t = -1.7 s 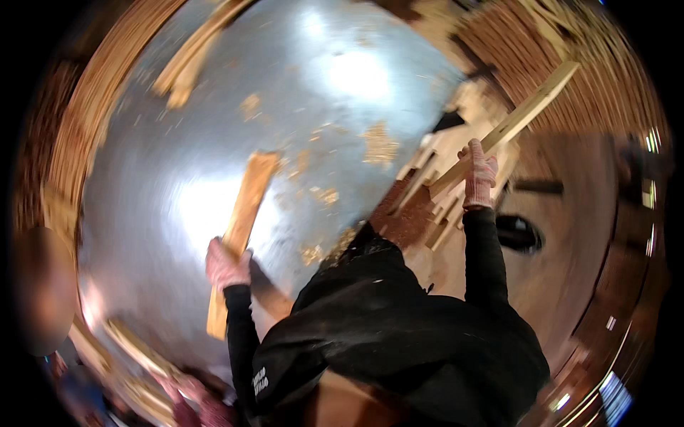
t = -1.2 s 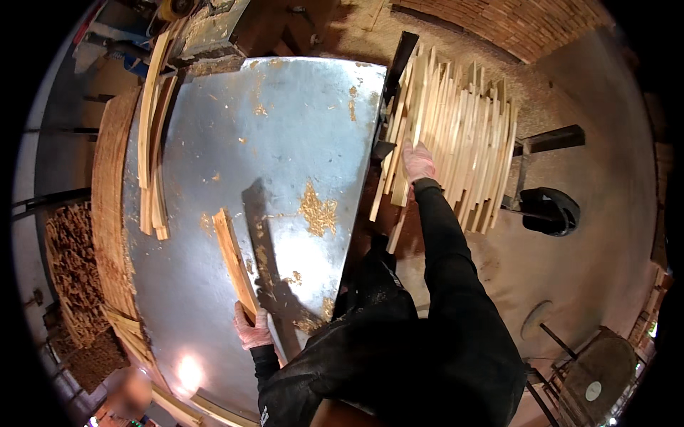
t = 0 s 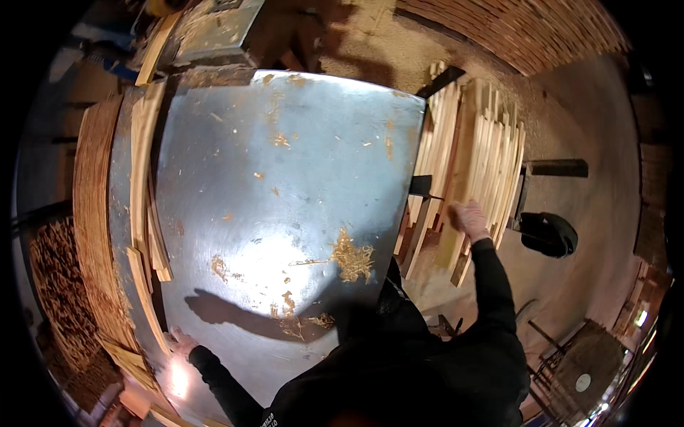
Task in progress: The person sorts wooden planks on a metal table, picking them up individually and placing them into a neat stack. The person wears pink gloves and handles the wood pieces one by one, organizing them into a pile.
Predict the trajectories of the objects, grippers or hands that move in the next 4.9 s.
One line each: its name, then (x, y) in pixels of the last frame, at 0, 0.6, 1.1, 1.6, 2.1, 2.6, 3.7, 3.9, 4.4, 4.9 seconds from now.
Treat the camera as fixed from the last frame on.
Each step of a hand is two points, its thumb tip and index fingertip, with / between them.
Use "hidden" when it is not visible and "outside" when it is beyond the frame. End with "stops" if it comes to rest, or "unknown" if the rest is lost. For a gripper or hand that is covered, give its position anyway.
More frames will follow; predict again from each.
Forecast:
light knotted wooden plank: (146, 299) (152, 284) (133, 307) (202, 270) (274, 387) (265, 411) stops
tan wooden plank: hidden hidden hidden (187, 257) (237, 386) (240, 408) outside outside outside outside
dark-streaked wooden planks: hidden (160, 210) (174, 217) (208, 255) (251, 389) (251, 389) (241, 374) (248, 400) (247, 417) (237, 381)
left hand: (170, 320)/(163, 324) (159, 289)/(135, 290) (144, 296)/(139, 296) (206, 263)/(213, 252) (249, 391)/(261, 377) (260, 387)/(261, 380) (282, 411)/(278, 402) (286, 413)/(281, 404) (314, 424)/(303, 425) (279, 413)/(287, 413)
right hand: (451, 209)/(452, 206) (355, 89)/(354, 38) (147, 227)/(159, 205) (209, 262)/(210, 224) (245, 361)/(251, 352) (223, 385)/(211, 359) (280, 380)/(258, 366) (282, 396)/(253, 400) (279, 418)/(261, 414) (286, 378)/(256, 362)

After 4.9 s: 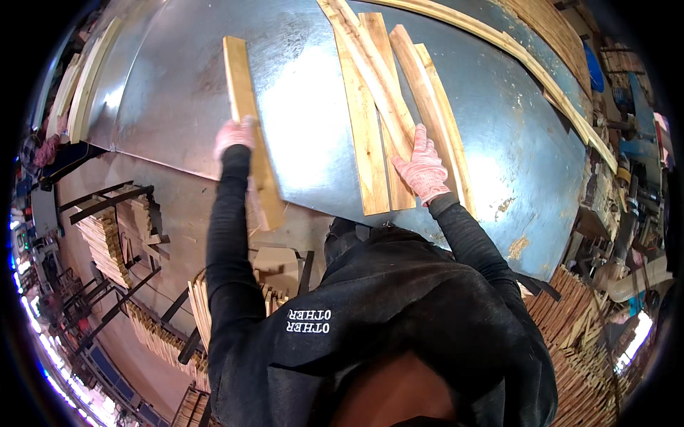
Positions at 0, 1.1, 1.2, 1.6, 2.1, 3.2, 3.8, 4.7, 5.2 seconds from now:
light knotted wooden plank: (363, 128) (317, 128) (304, 118) (197, 115) (203, 117) stops
tan wooden plank: (248, 130) (306, 133) (296, 124) (190, 114) hidden (193, 117) stops
dark-streaked wooden planks: (374, 77) (409, 83) (409, 83) (406, 57) (490, 25) (364, 75) (328, 102) (318, 86) (322, 86)
pale wooden plank: (430, 112) (430, 112) (430, 112) (430, 112) (430, 112) (430, 112) (430, 95) hidden hidden
yellow knotted wooden plank: (449, 123) (449, 123) (449, 123) (449, 123) (449, 123) (449, 123) (449, 123) (450, 119) (502, 103)
long golden wooden plank: (460, 19) (460, 19) (460, 19) (460, 19) outside (337, 85) (320, 93) (308, 73) (301, 81)
left hand: (250, 117)/(237, 129) (288, 128)/(285, 135) (313, 129)/(303, 128) (201, 136)/(184, 137) (302, 3)/outside (336, 132)/(342, 126) (343, 133)/(292, 106) (321, 136)/(279, 106) (318, 114)/(300, 70)
right hand: (392, 160)/(422, 127) (343, 196)/(334, 163) (340, 187)/(334, 153) (453, 123)/(465, 90) (516, 86)/(531, 67) (359, 109)/(357, 111) (411, 128)/(442, 112) (461, 141)/(469, 112) (515, 115)/(511, 83)

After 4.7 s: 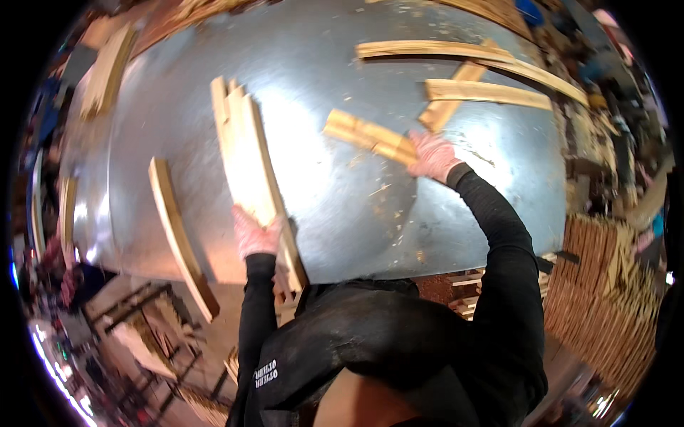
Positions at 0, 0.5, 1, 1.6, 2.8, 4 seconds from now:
yellow knotted wooden plank: (395, 146) (451, 97) (458, 162) (387, 119) (323, 148) (196, 208)
brown wooden plank: (454, 88) (454, 88) (482, 142) (440, 188) (330, 132) (256, 181)
blond wooden plank: (489, 93) (489, 93) (493, 159) (405, 127) (330, 109) (278, 164)
golden wooden plank: (438, 49) (438, 49) (382, 33) (346, 146) (314, 167) (181, 215)
left hand: (279, 220)/(234, 207) (266, 204)/(230, 179) (363, 56)/(352, 34) (319, 131)/(353, 141) (349, 188)/(299, 171) (228, 227)/(212, 213)
right hand: (411, 167)/(410, 132) (461, 109)/(444, 78) (465, 167)/(450, 144) (400, 82)/(387, 81) (314, 109)/(334, 118) (253, 195)/(261, 151)

